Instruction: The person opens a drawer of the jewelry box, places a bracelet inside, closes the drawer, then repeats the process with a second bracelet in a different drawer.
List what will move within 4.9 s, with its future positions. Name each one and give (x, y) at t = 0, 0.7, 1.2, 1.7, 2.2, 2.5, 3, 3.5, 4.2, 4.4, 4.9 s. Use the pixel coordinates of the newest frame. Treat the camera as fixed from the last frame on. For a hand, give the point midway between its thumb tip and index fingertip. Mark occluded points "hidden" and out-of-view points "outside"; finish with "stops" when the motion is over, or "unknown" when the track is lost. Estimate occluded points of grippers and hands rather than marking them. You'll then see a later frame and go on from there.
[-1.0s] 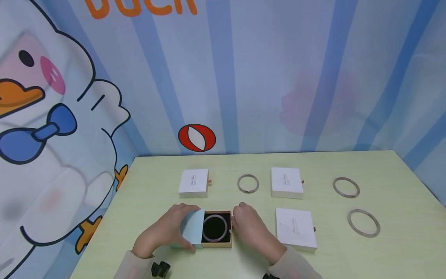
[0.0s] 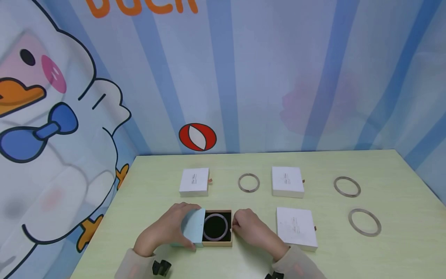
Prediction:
right hand: (234, 221) (234, 221) (233, 221) (233, 221) (231, 221) (230, 221) (230, 221) (229, 221) stops

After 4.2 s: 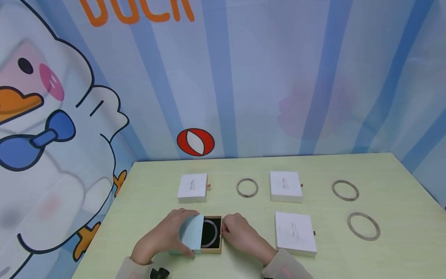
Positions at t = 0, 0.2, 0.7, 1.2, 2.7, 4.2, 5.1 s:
right hand: (225, 226) (225, 227) (224, 226) (223, 227) (218, 227) (214, 226) (212, 227)

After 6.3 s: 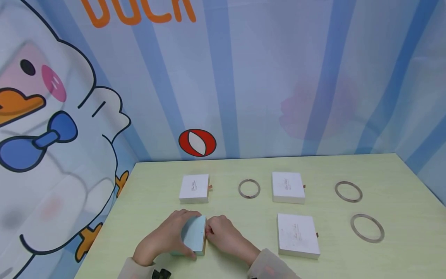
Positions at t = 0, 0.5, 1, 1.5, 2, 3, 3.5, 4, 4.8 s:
left hand: (201, 227) (202, 227) (201, 227) (202, 227) (202, 227) (202, 222) (199, 215) (196, 205) (198, 190)
right hand: (210, 228) (210, 228) (209, 228) (209, 228) (209, 228) (209, 227) (211, 219) (213, 210) (215, 194)

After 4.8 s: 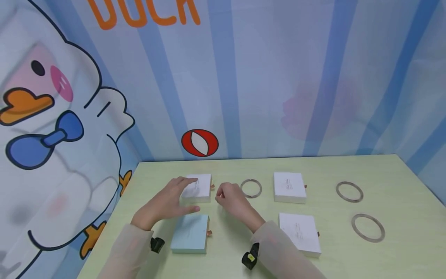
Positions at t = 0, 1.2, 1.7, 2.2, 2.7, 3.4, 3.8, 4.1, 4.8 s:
left hand: (200, 190) (203, 180) (205, 179) (207, 181) stops
right hand: (217, 193) (218, 183) (216, 182) (213, 183) (213, 185) (214, 184) stops

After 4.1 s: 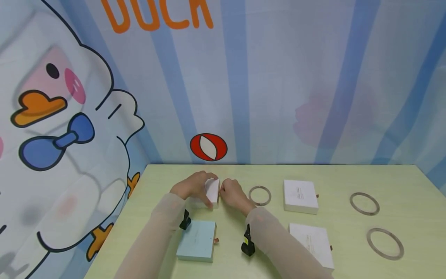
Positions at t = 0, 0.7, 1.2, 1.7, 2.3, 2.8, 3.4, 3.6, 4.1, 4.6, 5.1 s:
right hand: (223, 189) (225, 189) (226, 188) (228, 187) (230, 187) (233, 186) (235, 187) stops

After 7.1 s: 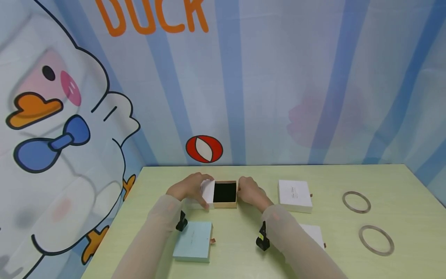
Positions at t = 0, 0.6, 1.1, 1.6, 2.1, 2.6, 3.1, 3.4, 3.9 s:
right hand: (238, 189) (239, 190) (237, 189) (239, 191) (238, 190) (243, 188) (246, 188) (248, 193) (248, 194)

